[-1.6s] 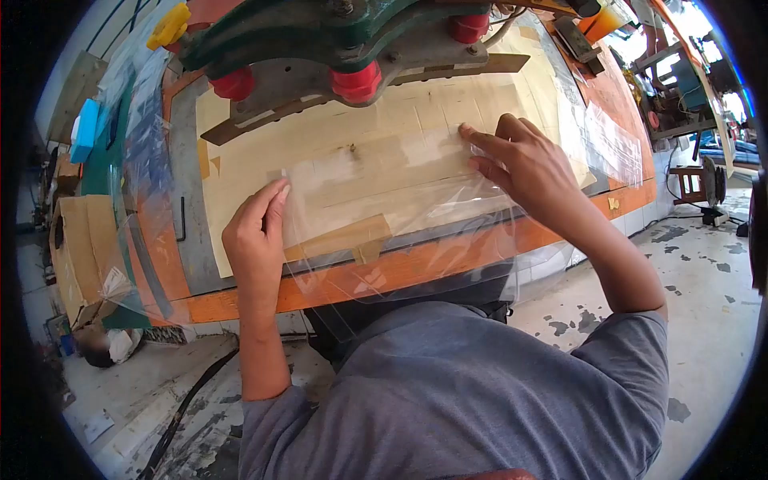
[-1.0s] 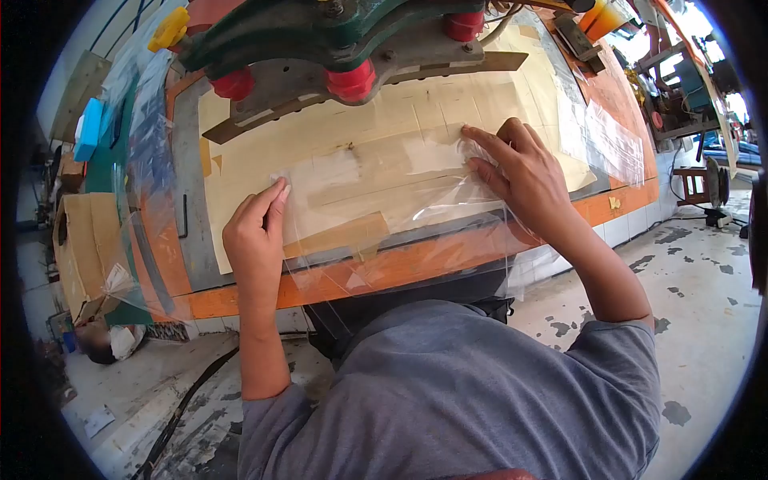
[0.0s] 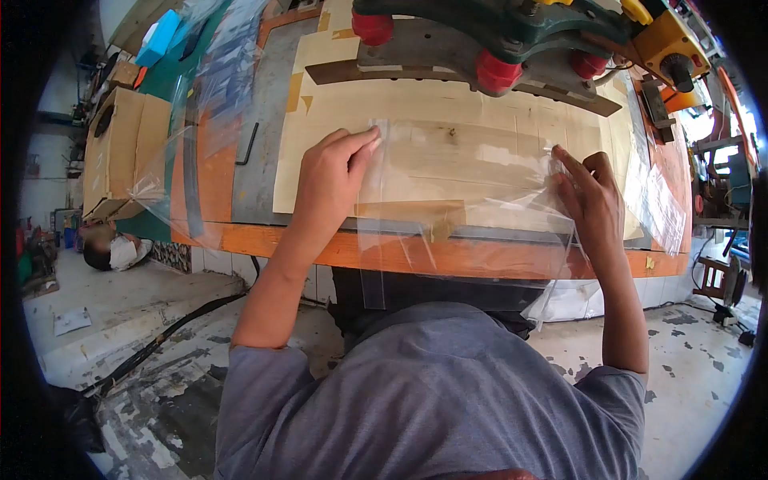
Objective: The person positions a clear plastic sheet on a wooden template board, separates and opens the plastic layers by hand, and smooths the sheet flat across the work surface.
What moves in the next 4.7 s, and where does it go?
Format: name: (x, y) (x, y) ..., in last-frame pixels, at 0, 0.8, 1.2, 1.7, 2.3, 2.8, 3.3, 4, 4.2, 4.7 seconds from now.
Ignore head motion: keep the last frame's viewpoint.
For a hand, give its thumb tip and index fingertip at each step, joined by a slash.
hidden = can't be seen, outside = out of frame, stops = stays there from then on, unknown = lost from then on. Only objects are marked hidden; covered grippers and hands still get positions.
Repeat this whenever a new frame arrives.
clear plastic sheet: (466, 206) (478, 185) (491, 191) (493, 192) (499, 192) (505, 184) (506, 180) (506, 179) (507, 180) (500, 182)
left hand: (370, 145)/(375, 127) (382, 123)/(386, 108) (387, 122)/(387, 110) (390, 120)/(394, 107) (396, 124)/(399, 111) (406, 107)/(407, 95) (403, 106)/(404, 92) stops
right hand: (561, 178)/(560, 152) (566, 148)/(562, 120) (569, 151)/(565, 127) (573, 151)/(573, 130) (578, 154)/(577, 132) (582, 143)/(579, 122) stops

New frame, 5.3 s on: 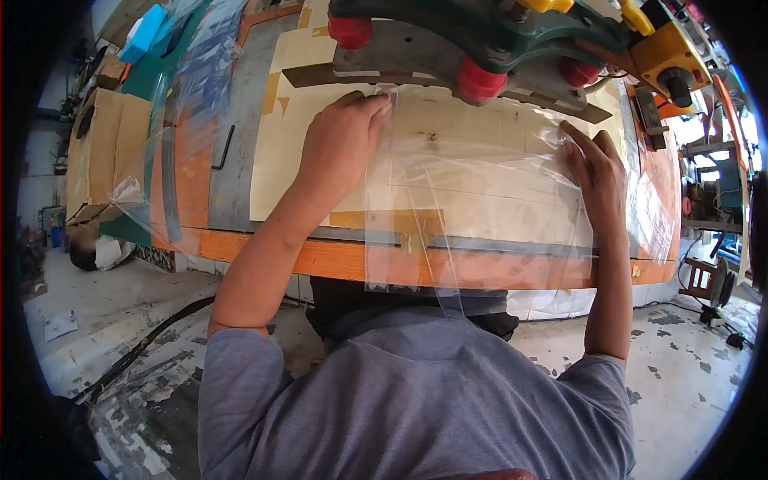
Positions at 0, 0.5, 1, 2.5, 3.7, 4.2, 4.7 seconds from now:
clear plastic sheet: (478, 186) (476, 186) (476, 188) (476, 190) (481, 203) (481, 200) (477, 197)
left hand: (380, 110)/(383, 97) (381, 114)/(384, 101) (380, 114)/(383, 101) (379, 113)/(382, 102) (397, 127)/(382, 104) (394, 122)/(382, 102) (391, 122)/(380, 105)

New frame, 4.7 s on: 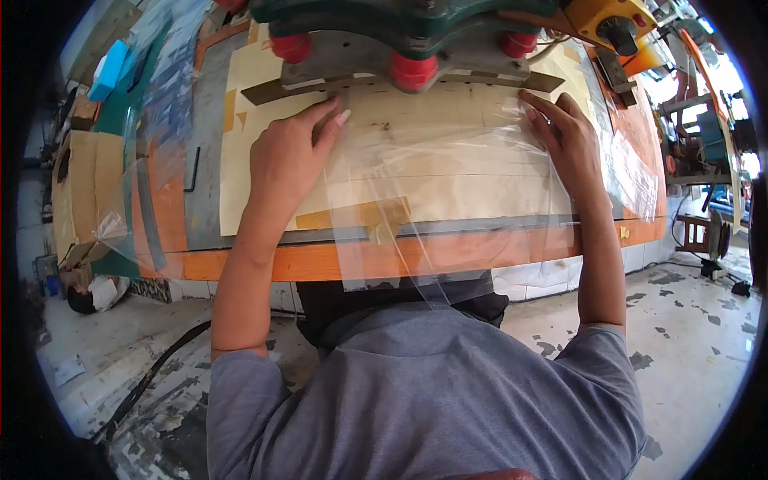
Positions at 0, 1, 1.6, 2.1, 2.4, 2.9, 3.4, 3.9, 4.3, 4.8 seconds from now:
left hand: (343, 119)/(331, 105) (341, 186)/(332, 160) stops
right hand: (533, 113)/(528, 97) (525, 183)/(529, 151) (524, 181)/(523, 155) stops

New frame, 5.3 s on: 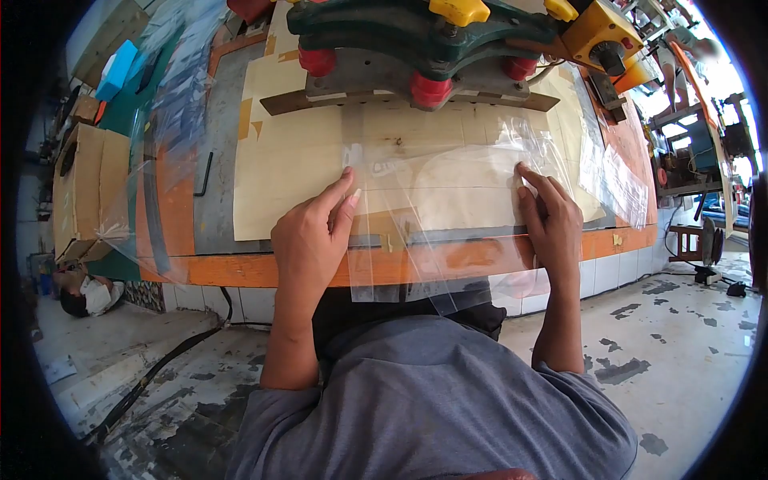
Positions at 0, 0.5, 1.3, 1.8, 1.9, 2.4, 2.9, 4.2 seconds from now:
clear plastic sheet: (442, 196) (442, 196) (437, 195) (440, 195) (441, 194) (449, 197) (447, 199) (463, 199)
left hand: (355, 196)/(349, 169) (354, 196)/(348, 173) (353, 197)/(348, 170) (351, 199)/(347, 175) (348, 197)/(345, 175) (346, 155)/(337, 137) (353, 157)/(340, 134) (286, 177)/(317, 158)
right hand: (524, 191)/(523, 169) (524, 190)/(523, 168) (526, 192)/(523, 169) (525, 192)/(523, 167) (526, 194)/(524, 169) (548, 128)/(549, 124) (534, 132)/(542, 121) (641, 185)/(645, 183)

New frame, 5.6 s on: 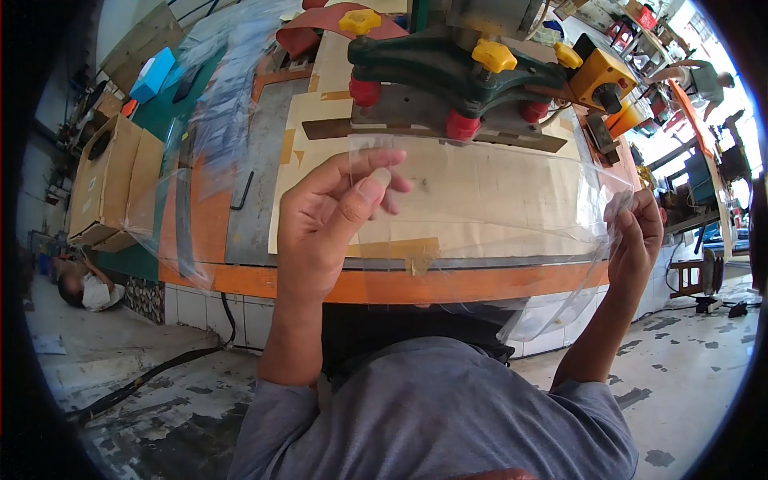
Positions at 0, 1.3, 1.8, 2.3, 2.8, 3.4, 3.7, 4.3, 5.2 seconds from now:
clear plastic sheet: (486, 228) (486, 249) (484, 253) (481, 250) (481, 243) (481, 244) (477, 253) (483, 258) (476, 258)
left hand: (376, 181)/(392, 156) (392, 206)/(390, 187) (401, 235)/(420, 207) (391, 223)/(407, 190) (391, 200)/(397, 194) (391, 190)/(365, 154) (373, 190)/(380, 192) (359, 186)/(357, 215) (367, 186)/(364, 208)
right hand: (621, 210)/(625, 208) (610, 217)/(615, 216) (607, 215)/(612, 215) (605, 214)/(610, 213) (607, 213)/(611, 214) (603, 209)/(608, 206) (599, 209)/(598, 198) (597, 209)/(594, 219) (591, 203)/(588, 212)

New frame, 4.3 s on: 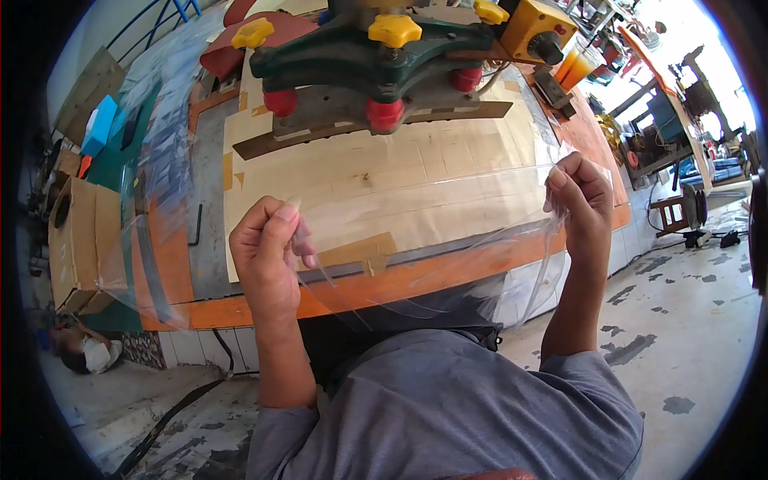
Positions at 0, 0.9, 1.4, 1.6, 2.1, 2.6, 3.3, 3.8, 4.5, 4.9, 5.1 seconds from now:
clear plastic sheet: (430, 250) (425, 250) (420, 249) (412, 250) (412, 228) (410, 220) (412, 216) stops
left hand: (284, 203)/(290, 232) (293, 201)/(296, 223) (331, 231)/(328, 197) (318, 224)/(322, 200) (322, 185)/(323, 163) (328, 178)/(324, 156) (327, 175)/(324, 154) (325, 176)/(325, 155) stops
right hand: (554, 171)/(553, 181) (547, 164)/(546, 175) (518, 174)/(519, 181) (502, 196)/(504, 193) (489, 149)/(494, 152) (485, 150)/(473, 134) (482, 143)/(474, 133) stops

